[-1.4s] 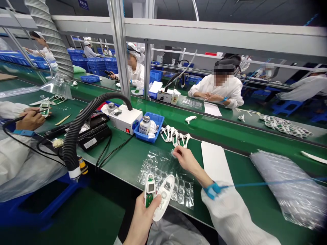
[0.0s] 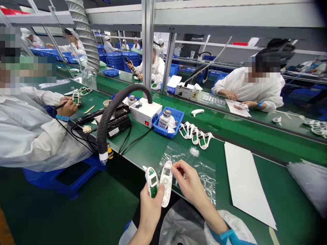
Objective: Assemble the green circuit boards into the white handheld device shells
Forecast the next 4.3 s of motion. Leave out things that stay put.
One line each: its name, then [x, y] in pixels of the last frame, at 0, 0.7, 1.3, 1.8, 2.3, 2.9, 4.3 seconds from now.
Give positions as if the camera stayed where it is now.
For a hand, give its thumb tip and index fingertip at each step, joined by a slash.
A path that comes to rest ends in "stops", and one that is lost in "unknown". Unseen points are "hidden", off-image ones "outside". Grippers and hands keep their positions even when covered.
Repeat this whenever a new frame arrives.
white device shell with green circuit board: [152, 183] [153, 183] [118, 181] [91, 186] [90, 184] [108, 199] [152, 192]
white front cover with buttons: [166, 184] [167, 184] [151, 176] [102, 180] [101, 177] [128, 198] [156, 195]
left hand: [163, 182]/[162, 185] [164, 183]/[162, 185] [113, 177]/[125, 175] [87, 178]/[100, 178] [84, 177]/[98, 177] [101, 188]/[116, 189] [155, 186]/[155, 176]
right hand: [172, 167]/[174, 174] [170, 172]/[175, 177] [148, 174]/[146, 178] [103, 166]/[100, 177] [101, 167]/[100, 175] [130, 188]/[121, 197] [155, 201]/[153, 183]

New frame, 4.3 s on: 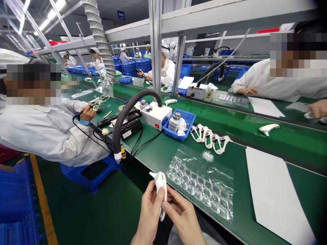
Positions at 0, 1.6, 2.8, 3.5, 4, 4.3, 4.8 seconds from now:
white device shell with green circuit board: [160, 193] outside hidden hidden hidden hidden [313, 125]
white front cover with buttons: [165, 196] [257, 229] [289, 228] [282, 227] [283, 223] [283, 226] hidden
left hand: [163, 188]/[163, 178] [255, 231]/[251, 224] [279, 198]/[297, 224] [273, 198]/[289, 225] [286, 206]/[284, 224] [276, 206]/[280, 229] [236, 172]/[234, 167]
right hand: [163, 202]/[162, 185] [282, 226]/[267, 214] [302, 216]/[306, 226] [293, 209]/[295, 219] [289, 206]/[289, 211] [285, 207]/[270, 202] [265, 134]/[266, 134]

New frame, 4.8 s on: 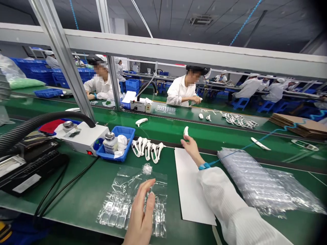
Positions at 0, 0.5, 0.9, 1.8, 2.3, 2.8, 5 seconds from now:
white device shell with green circuit board: [186, 133] [146, 135] stops
white device shell with green circuit board: [159, 152] [161, 159] [150, 201] [103, 190] [96, 194] [91, 208] hidden
white front cover with buttons: hidden hidden hidden hidden hidden [223, 148] [204, 133]
left hand: [152, 190]/[156, 181] [146, 185]/[148, 180] [155, 196]/[157, 192] [108, 189]/[109, 189] [100, 194]/[102, 196] [95, 209]/[98, 209] unknown
right hand: [179, 138]/[181, 137] [162, 158]/[166, 155] [159, 191]/[157, 191] [147, 169]/[147, 173] [159, 209]/[154, 212] [161, 221]/[158, 212] [207, 133]/[209, 134]

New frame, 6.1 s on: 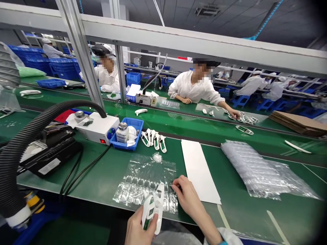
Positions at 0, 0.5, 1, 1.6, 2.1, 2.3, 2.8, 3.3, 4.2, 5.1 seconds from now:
white device shell with green circuit board: [149, 211] [148, 213] [151, 215] [149, 219] [80, 238] outside outside outside outside outside
white front cover with buttons: [159, 206] [165, 209] [170, 211] [166, 215] [114, 232] outside outside outside outside outside
left hand: [158, 211]/[154, 213] [161, 214]/[157, 219] [167, 216]/[162, 221] [165, 218]/[159, 226] [79, 232]/[95, 223] [14, 244]/[44, 235] outside outside outside [99, 236]/[102, 220]
right hand: [175, 184]/[175, 189] [181, 188]/[183, 196] [172, 191]/[174, 202] [166, 197]/[171, 200] [127, 216]/[128, 213] [105, 216]/[105, 218] [28, 237]/outside [13, 242]/outside outside outside/[90, 239]

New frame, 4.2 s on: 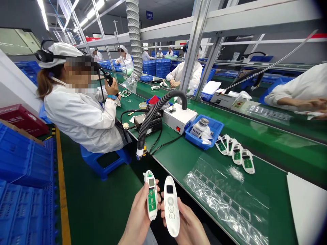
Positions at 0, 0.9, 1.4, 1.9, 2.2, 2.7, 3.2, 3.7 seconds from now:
white device shell with green circuit board: [151, 195] [174, 198] outside [283, 244] [306, 239] outside outside outside
white front cover with buttons: [171, 206] [183, 205] outside outside outside outside outside outside
left hand: [148, 182]/[157, 182] [185, 198]/[182, 188] unknown
right hand: [177, 196]/[164, 199] [183, 211]/[178, 194] outside/[244, 241] outside outside outside outside outside

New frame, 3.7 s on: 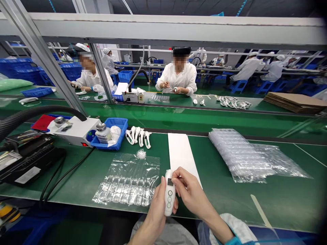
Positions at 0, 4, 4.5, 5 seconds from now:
white device shell with green circuit board: [169, 193] [167, 117] stops
white device shell with green circuit board: [147, 140] [147, 140] [147, 140] [149, 152]
right hand: [174, 177]/[175, 184] [196, 138]/[194, 139] [159, 139]/[161, 143] [148, 156]/[154, 163]

